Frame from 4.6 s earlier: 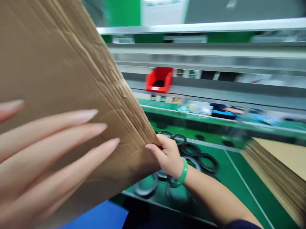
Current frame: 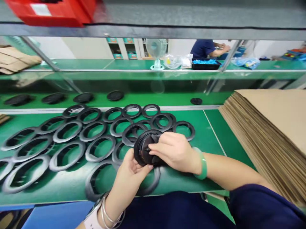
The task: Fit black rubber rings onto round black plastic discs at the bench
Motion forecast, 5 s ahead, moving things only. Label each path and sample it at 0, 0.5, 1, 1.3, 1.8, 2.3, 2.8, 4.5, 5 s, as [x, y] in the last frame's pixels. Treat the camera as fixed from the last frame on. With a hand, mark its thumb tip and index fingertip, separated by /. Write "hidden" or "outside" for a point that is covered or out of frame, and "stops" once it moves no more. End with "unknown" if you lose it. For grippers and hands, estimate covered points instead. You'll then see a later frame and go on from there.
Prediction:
black rubber ring: [150, 149] [167, 150] [165, 151] [162, 151] [159, 152] [157, 152] [155, 154] [142, 95] [142, 95]
black rubber ring: [134, 134] [134, 134] [134, 134] [134, 134] [134, 134] [134, 134] [134, 134] hidden [140, 146]
round black plastic disc: [151, 149] [157, 152] [157, 153] [156, 153] [155, 154] [154, 153] [153, 154] [142, 95] [142, 95]
round black plastic disc: [196, 101] [196, 101] [196, 101] [196, 101] [196, 101] [196, 101] [196, 101] [184, 102] [178, 102]
left hand: [153, 163]/[144, 150] [158, 166]/[146, 156] [158, 167]/[146, 158] [158, 167]/[146, 157] [157, 168]/[146, 158] [156, 168]/[145, 156] [159, 169]/[141, 152] unknown
right hand: [151, 152]/[150, 149] [153, 155]/[155, 154] [154, 155]/[155, 156] [154, 155]/[156, 156] [152, 156]/[154, 157] [153, 156]/[148, 150] [154, 143]/[156, 139] [181, 99]/[180, 95] [178, 100]/[177, 99]

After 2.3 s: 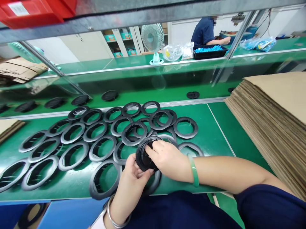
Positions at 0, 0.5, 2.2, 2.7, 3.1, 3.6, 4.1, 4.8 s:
black rubber ring: [150, 154] [148, 156] [135, 92] stops
black rubber ring: [134, 134] [134, 134] hidden [136, 147] [153, 154] [153, 153] [154, 156] [154, 157]
round black plastic disc: [150, 154] [147, 156] [135, 92] stops
round black plastic disc: [193, 95] [193, 95] [186, 96] [177, 96] [153, 156] [154, 153] [155, 156] [154, 157]
right hand: [151, 156]/[146, 149] [151, 143]/[153, 138] [182, 93]/[181, 89] [177, 94]/[176, 93] [153, 158]/[152, 156] [158, 158]/[156, 156] stops

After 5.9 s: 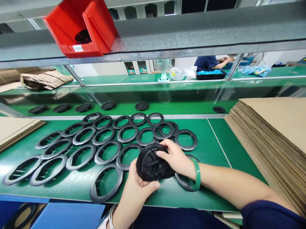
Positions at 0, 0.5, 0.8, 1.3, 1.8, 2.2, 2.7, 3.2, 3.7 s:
black rubber ring: [153, 163] [152, 161] [156, 149] [180, 103] [175, 104] stops
black rubber ring: [164, 130] [164, 130] [164, 130] [164, 130] [166, 127] [140, 147] [150, 159] stops
round black plastic disc: [153, 163] [152, 161] [156, 149] [180, 103] [175, 104] stops
round black plastic disc: [219, 110] [219, 110] [219, 110] [219, 110] [213, 106] [196, 94] [146, 161] [150, 160] [149, 160]
left hand: [159, 178]/[143, 158] [150, 161]/[144, 156] [149, 155]/[146, 149] [156, 142]/[156, 135] [167, 130]/[165, 127] [142, 157]/[135, 156] [154, 173]/[146, 160] [156, 173]/[146, 163] [155, 174]/[146, 165]
right hand: [157, 152]/[158, 149] [152, 165]/[155, 147] [155, 150]/[158, 139] [180, 110]/[179, 106] [213, 110]/[212, 109] [198, 97]/[198, 96] [150, 161]/[149, 159] [153, 160]/[151, 161] [150, 162]/[151, 162]

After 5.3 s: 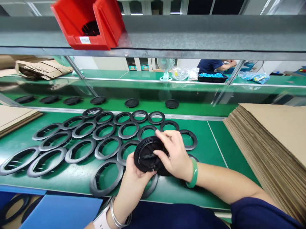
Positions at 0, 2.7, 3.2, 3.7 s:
black rubber ring: [151, 156] [195, 106] stops
round black plastic disc: [151, 156] [195, 106] stops

